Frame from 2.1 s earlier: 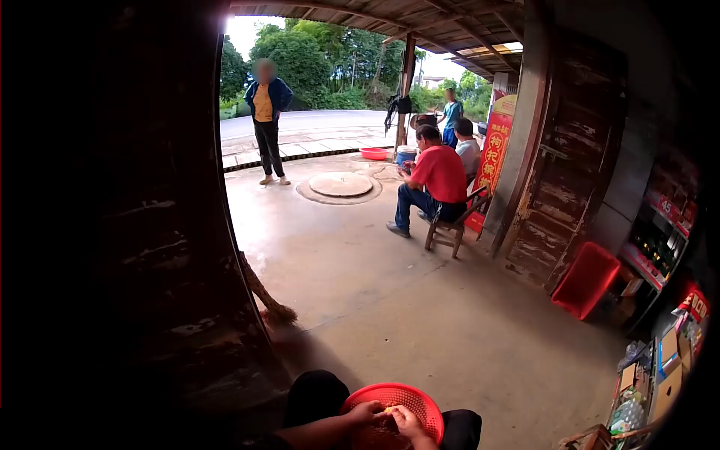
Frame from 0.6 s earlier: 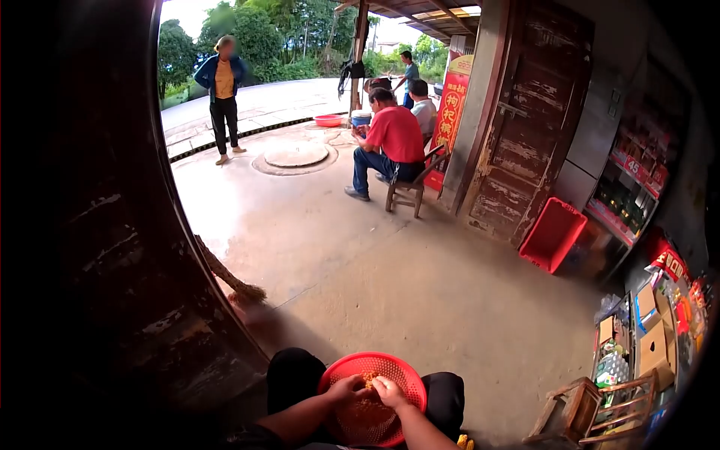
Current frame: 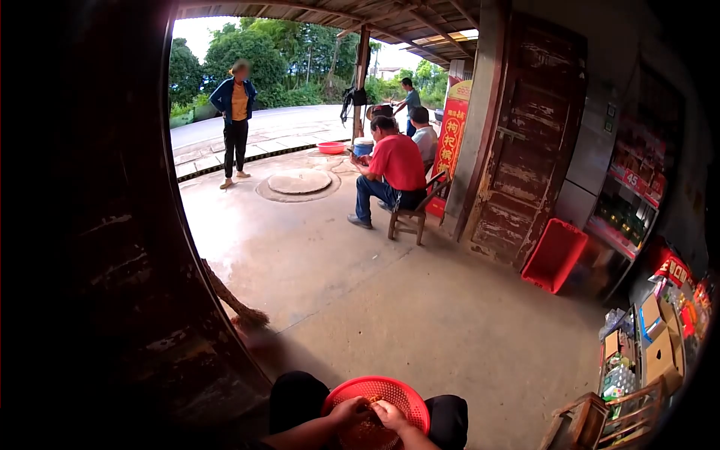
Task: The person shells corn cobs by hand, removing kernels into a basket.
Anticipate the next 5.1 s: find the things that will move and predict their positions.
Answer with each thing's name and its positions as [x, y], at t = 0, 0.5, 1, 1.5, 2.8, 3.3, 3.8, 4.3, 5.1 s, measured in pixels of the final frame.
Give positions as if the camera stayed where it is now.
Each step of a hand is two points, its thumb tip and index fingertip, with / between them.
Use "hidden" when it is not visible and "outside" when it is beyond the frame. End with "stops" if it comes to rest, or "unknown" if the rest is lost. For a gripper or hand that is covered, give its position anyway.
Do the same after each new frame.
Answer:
left hand: [372, 413]/[371, 406] [372, 412]/[372, 403] [373, 413]/[373, 407] [373, 412]/[374, 405] [186, 300]/[127, 269] [347, 387]/[354, 375] [366, 410]/[372, 402] stops

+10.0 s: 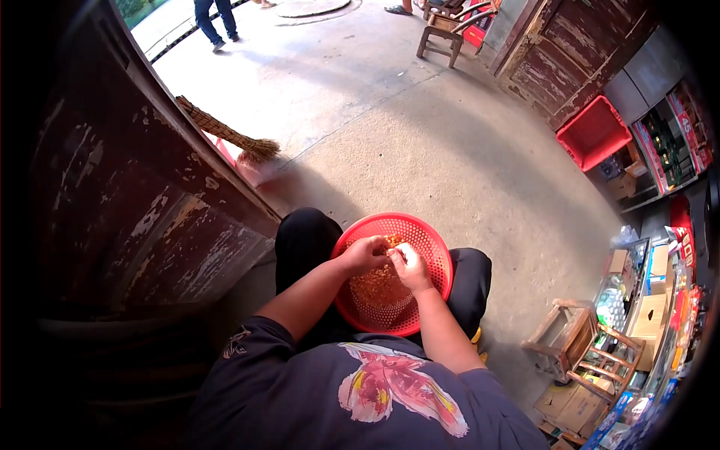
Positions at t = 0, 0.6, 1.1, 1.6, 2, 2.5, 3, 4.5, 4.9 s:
right hand: [394, 250]/[395, 251] [395, 249]/[395, 251] [405, 246]/[401, 244] [404, 237]/[400, 237] [404, 244]/[401, 242] [406, 243]/[402, 244] [406, 243]/[401, 244] [399, 248]/[397, 246] [402, 250]/[399, 242]

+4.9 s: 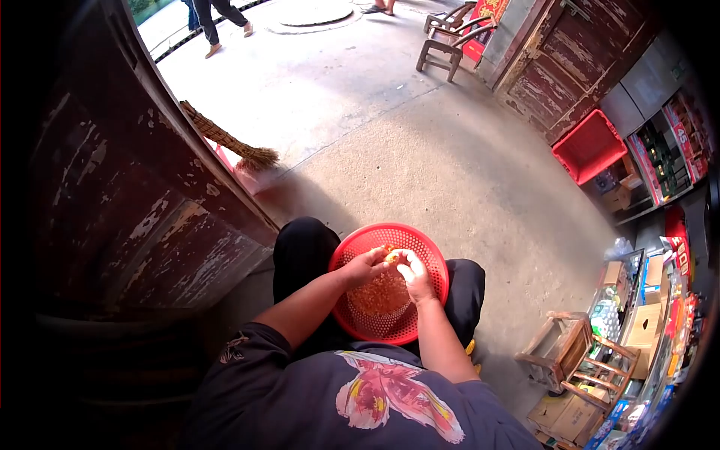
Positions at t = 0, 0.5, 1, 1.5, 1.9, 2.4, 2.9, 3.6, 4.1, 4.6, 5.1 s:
corn cob: [391, 259] [391, 261] [390, 262] [396, 266] [389, 254] [391, 249] [396, 249] [455, 348] [455, 348] hidden hidden
corn cob: hidden hidden hidden hidden hidden hidden hidden [454, 358] [454, 358] [450, 358] [438, 339]
left hand: [388, 265]/[390, 253] [389, 272]/[392, 259] [387, 272]/[391, 261] [390, 280]/[393, 268] [384, 262]/[387, 253] [380, 253]/[382, 240] [376, 243]/[382, 242] [383, 286]/[385, 279] [386, 289]/[387, 283] [389, 289]/[390, 284] [397, 290]/[397, 286]
right hand: [399, 262]/[396, 254] [399, 259]/[396, 258] [397, 260]/[394, 260] [403, 257]/[401, 263] [403, 257]/[400, 254] [407, 262]/[409, 251] [415, 259]/[419, 255] [445, 375]/[438, 382] [444, 353]/[443, 349] [451, 344]/[452, 341] [426, 362]/[427, 357]

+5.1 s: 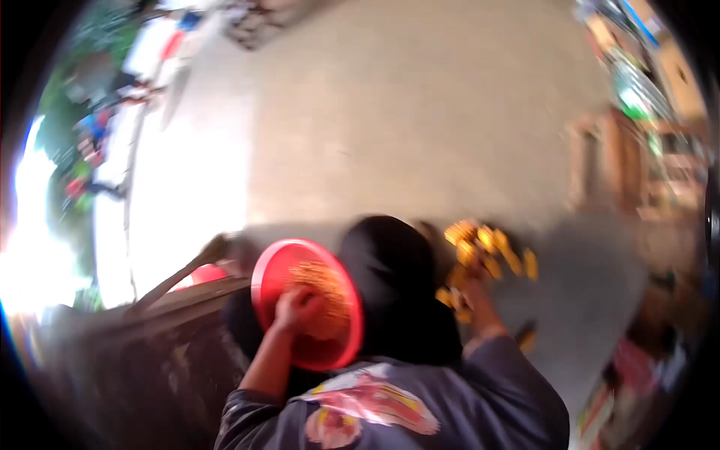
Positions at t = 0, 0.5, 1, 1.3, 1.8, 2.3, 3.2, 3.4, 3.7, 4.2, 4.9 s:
red plastic basket: [307, 305] [308, 305] [305, 303] [305, 303] [305, 303] [305, 303] [305, 303] [308, 303] [309, 301] [297, 264] [269, 275]
corn cob: [466, 254] [479, 206] [272, 297] [268, 285] [271, 286] [280, 287] [277, 300] [280, 300] [279, 294] [274, 234] [255, 250]
left hand: [318, 299]/[316, 294] [296, 297]/[298, 287] [269, 294]/[281, 290] [249, 294]/[259, 285] [260, 297]/[266, 286] [274, 298]/[280, 285] [283, 307]/[280, 292] [286, 302]/[286, 292] [276, 297]/[280, 293] [259, 233]/[276, 230] [225, 239]/[247, 234]
right hand: [466, 290]/[465, 281] [491, 202]/[480, 194] [269, 312]/[253, 293] [268, 289]/[261, 278] [272, 287]/[267, 281] [280, 292]/[277, 285] [263, 270]/[258, 268] [297, 250]/[300, 230] [293, 252]/[291, 243] [284, 214]/[282, 213] [257, 201]/[256, 200]

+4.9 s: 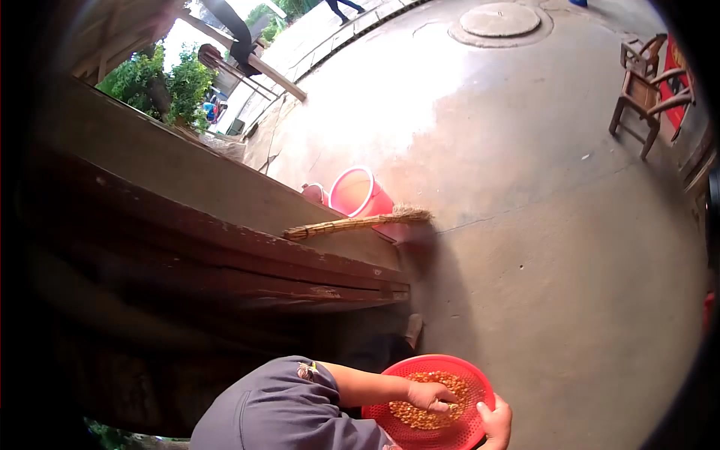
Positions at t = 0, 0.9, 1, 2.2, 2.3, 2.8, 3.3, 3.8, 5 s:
red plastic basket: [430, 406] [614, 138] [619, 101] [569, 7] [567, 13] [569, 32] [605, 39] stops
corn cob: [446, 404] [622, 130] [617, 85] outside [569, 5] [567, 21] [604, 26] [591, 30] [594, 34]
left hand: [449, 412]/[456, 405] [626, 119]/[628, 145] [622, 76]/[627, 98] outside/[575, 2] [567, 2]/[571, 7] [569, 19]/[568, 22] [608, 25]/[604, 26] [591, 28]/[590, 29] [595, 33]/[592, 37]
right hand: [482, 405]/[483, 394] [652, 107]/[646, 105] [650, 78]/[646, 81] outside [563, 0]/[560, 3] [554, 15]/[550, 19] [593, 15]/[589, 16] [586, 21]/[582, 21] [593, 31]/[591, 31]

